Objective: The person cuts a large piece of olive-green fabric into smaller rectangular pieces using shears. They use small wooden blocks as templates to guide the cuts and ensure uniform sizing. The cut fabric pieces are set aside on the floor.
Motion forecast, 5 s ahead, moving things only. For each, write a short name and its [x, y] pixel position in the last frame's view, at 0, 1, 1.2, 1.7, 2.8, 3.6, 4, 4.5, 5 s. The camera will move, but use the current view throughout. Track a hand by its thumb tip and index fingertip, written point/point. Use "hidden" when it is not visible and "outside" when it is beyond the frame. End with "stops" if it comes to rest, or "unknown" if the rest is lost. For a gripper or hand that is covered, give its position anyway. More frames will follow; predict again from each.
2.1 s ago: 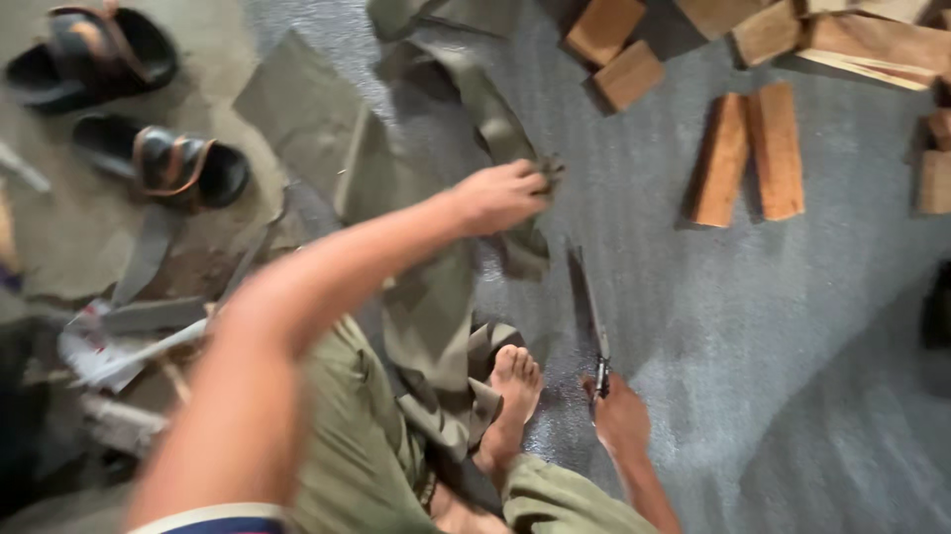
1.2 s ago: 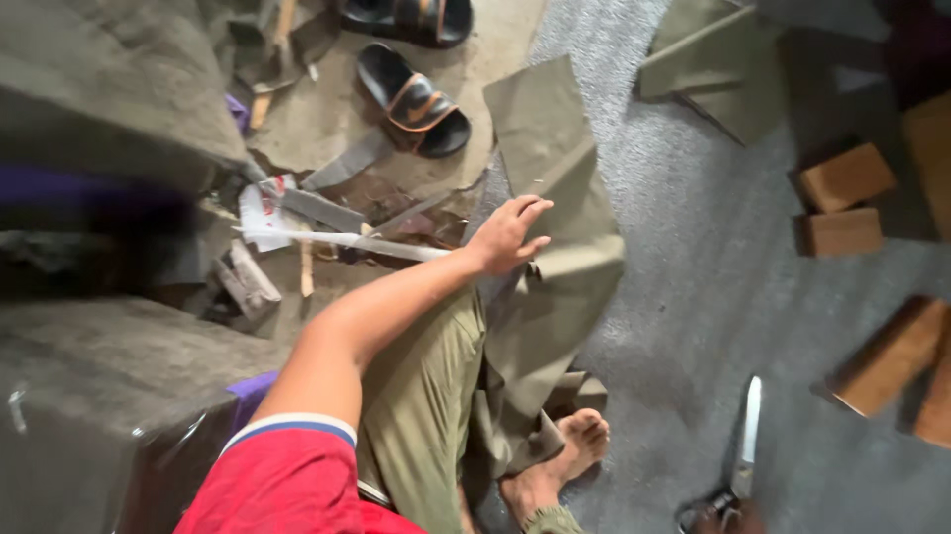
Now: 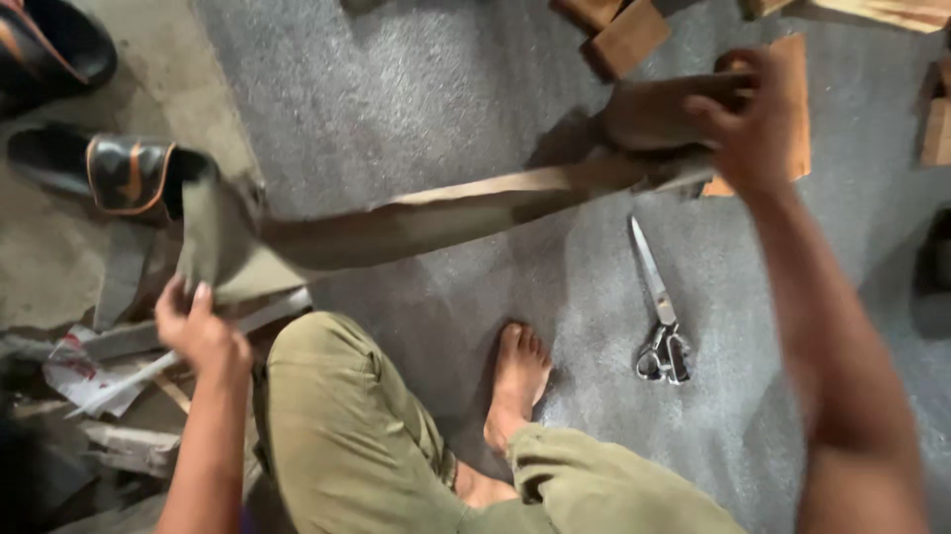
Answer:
large metal shears: [663, 309] [663, 309] [663, 309] [663, 309] [663, 309] [620, 281] [613, 290] [540, 282] [532, 270]
long olive-green fabric strip: [438, 220] [379, 201] [398, 192] [410, 174] [408, 187] [388, 193] [388, 193] [388, 193] [397, 186]
right hand: [693, 114]/[733, 67] [614, 139]/[665, 108] [623, 156]/[670, 128] [636, 160]/[648, 153] [636, 81]/[638, 61] [604, 328]/[627, 314] [595, 322]/[608, 332] [546, 318]/[550, 328] [537, 304]/[533, 311]

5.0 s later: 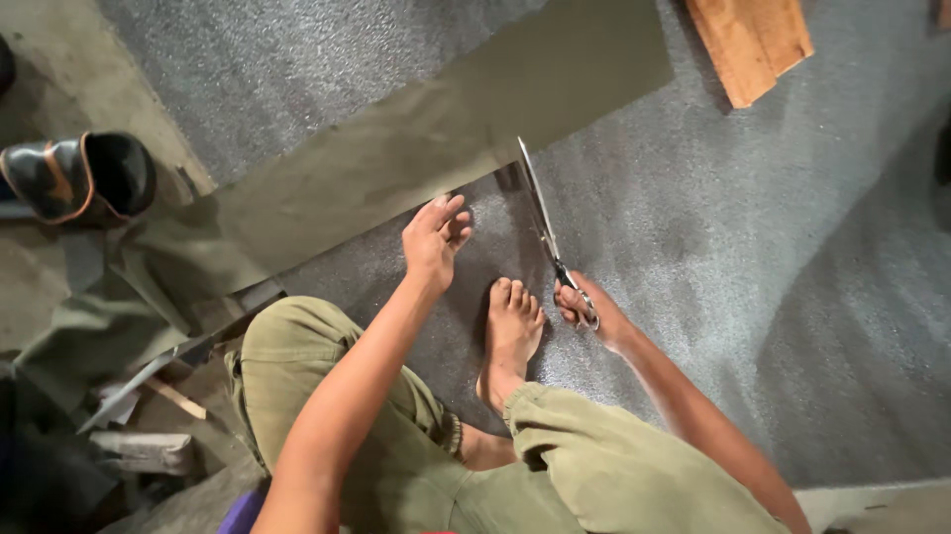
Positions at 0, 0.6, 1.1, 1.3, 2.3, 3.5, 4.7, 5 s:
large metal shears: [548, 242] [544, 221] [547, 216] [550, 217] [540, 179] [521, 137] [596, 293] [612, 314]
long olive-green fabric strip: [371, 171] [370, 162] [365, 161] [364, 157] [360, 159] [361, 156] [320, 186] [320, 186]
left hand: [440, 202]/[447, 196] [438, 184]/[450, 188] [442, 178]/[454, 183] [444, 180]/[454, 184] [446, 178]/[460, 185] [449, 176]/[461, 183] [553, 136]/[540, 127] [543, 128]/[531, 138]
right hand: [562, 288]/[558, 295] [544, 268]/[557, 278] [544, 262]/[561, 276] [552, 261]/[565, 274] [545, 223]/[555, 244] [517, 185]/[541, 206] [605, 352]/[608, 343] [631, 355]/[640, 353]

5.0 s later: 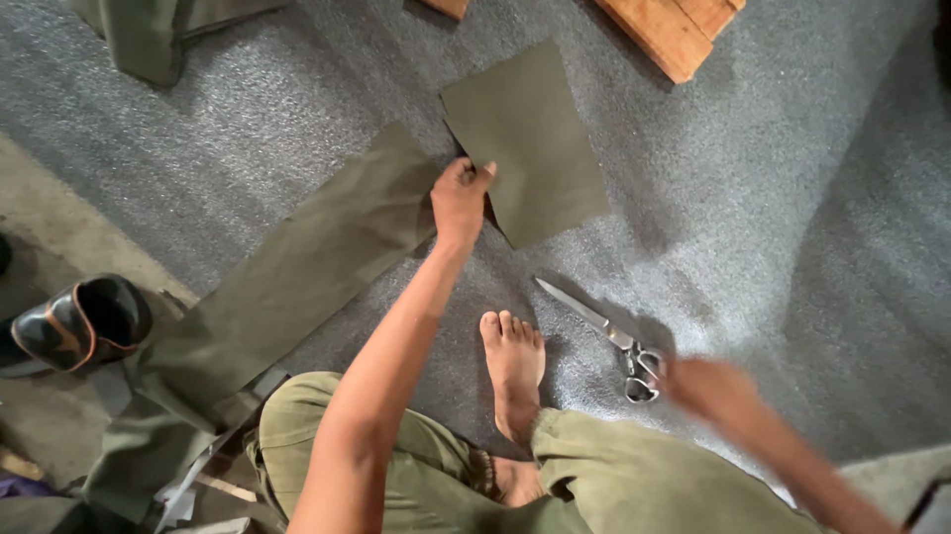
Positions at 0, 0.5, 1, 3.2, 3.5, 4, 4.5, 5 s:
long olive-green fabric strip: [290, 279] [290, 279] [290, 279] [290, 279] [248, 331] [272, 297] [336, 260] [317, 267]
long narrow wooden block: [655, 36] hidden hidden [665, 172] [662, 189] [662, 189] [662, 189] [540, 146]
left hand: [492, 164]/[484, 176] [493, 154]/[495, 158] [484, 162]/[491, 163] [237, 155]/[163, 129] [308, 260]/[235, 243] [354, 260]/[298, 222] [433, 204]/[388, 160] [430, 200]/[389, 158]

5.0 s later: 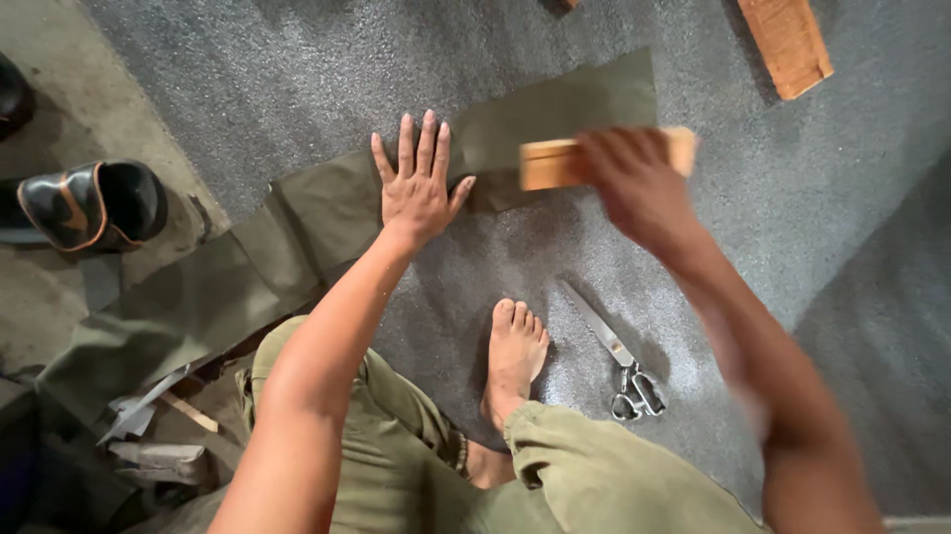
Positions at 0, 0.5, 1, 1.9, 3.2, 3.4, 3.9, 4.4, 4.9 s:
large metal shears: [620, 353] [620, 353] [624, 349] [526, 327] [512, 295] [512, 297] [509, 305] [507, 298] [507, 288]
long olive-green fabric strip: [342, 211] [342, 211] [342, 211] [326, 232] [275, 262] [279, 261] stops
long narrow wooden block: [602, 157] [554, 137] [572, 148] stops
left hand: [469, 179]/[440, 126] [459, 177]/[441, 128] [413, 228]/[401, 182] [450, 245]/[449, 210] [444, 238]/[446, 221] [447, 239]/[448, 221] [449, 248]/[454, 230] [454, 250]/[457, 236] [463, 241]/[448, 211]
right hand: [604, 176]/[584, 139] [560, 165]/[542, 130] [615, 409]/[635, 380] [519, 384]/[519, 354] [530, 347]/[519, 345] [530, 348]/[521, 348] [528, 353]/[520, 359] [524, 347]/[521, 354] [511, 335]/[521, 347]

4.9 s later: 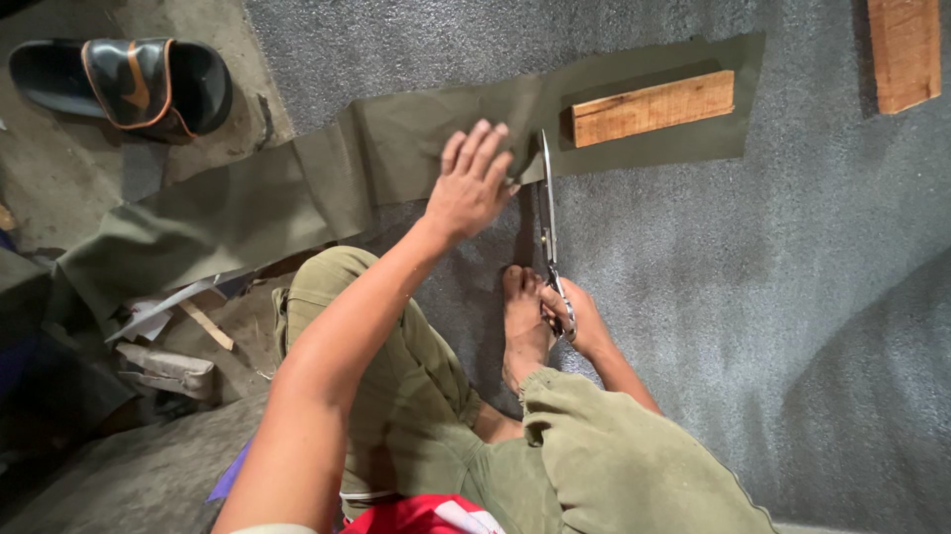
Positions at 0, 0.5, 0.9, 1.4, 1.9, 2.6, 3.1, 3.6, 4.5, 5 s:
large metal shears: [550, 240] [552, 237] [554, 224] [554, 202] [551, 192] [552, 190] [609, 313] stops
long olive-green fabric strip: [342, 166] [342, 166] [342, 166] [342, 166] [342, 166] [342, 166] [306, 183] [301, 174] [310, 185] [348, 182]
narrow olive-green fabric rectangle: hidden hidden hidden hidden hidden hidden [651, 75] [625, 88] hidden hidden
left hand: [513, 185]/[506, 152] [489, 155]/[455, 99] [490, 154]/[460, 99] [491, 154]/[461, 99] [491, 152]/[460, 98] [485, 153]/[454, 99] [479, 149]/[460, 105] [480, 156]/[461, 113] [479, 159]/[461, 117] [509, 157]/[499, 99]
right hand: [542, 288]/[546, 303] [544, 290]/[547, 304] [550, 274]/[550, 286] [544, 257]/[550, 271] [537, 246]/[549, 259] [536, 245]/[554, 257] [644, 341]/[654, 314] [637, 121]/[641, 62] [518, 104]/[555, 85] [611, 64]/[623, 63]

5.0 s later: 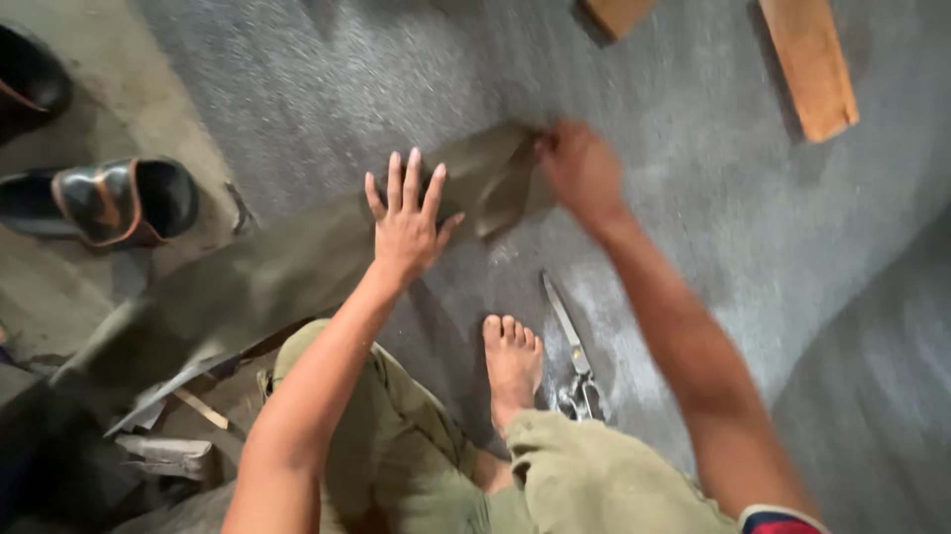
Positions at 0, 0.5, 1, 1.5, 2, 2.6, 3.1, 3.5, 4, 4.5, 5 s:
large metal shears: [578, 359] [578, 359] [578, 359] [578, 359] [575, 346] [574, 350] [570, 311] [561, 284] [560, 291] [558, 297] [561, 300]
long olive-green fabric strip: [305, 267] [316, 248] [316, 248] [316, 248] [316, 248] [316, 248] [328, 239] [330, 247] stops
small wooden block: [617, 15] [584, 77] [558, 127] [559, 137] stops
left hand: [460, 217]/[440, 167] [500, 191]/[481, 135] [503, 192]/[485, 137] [505, 191]/[486, 135] [481, 210]/[466, 175] [453, 232]/[456, 222] [453, 234]/[461, 228] stops
right hand: [531, 131]/[544, 126] [600, 11]/[621, 5] [528, 153]/[590, 91] [540, 167]/[595, 112] [576, 388]/[596, 364] [566, 392]/[587, 370] [574, 351]/[581, 349] [565, 323]/[574, 327] [562, 331]/[574, 336] [567, 337]/[574, 343] [571, 339]/[577, 345]

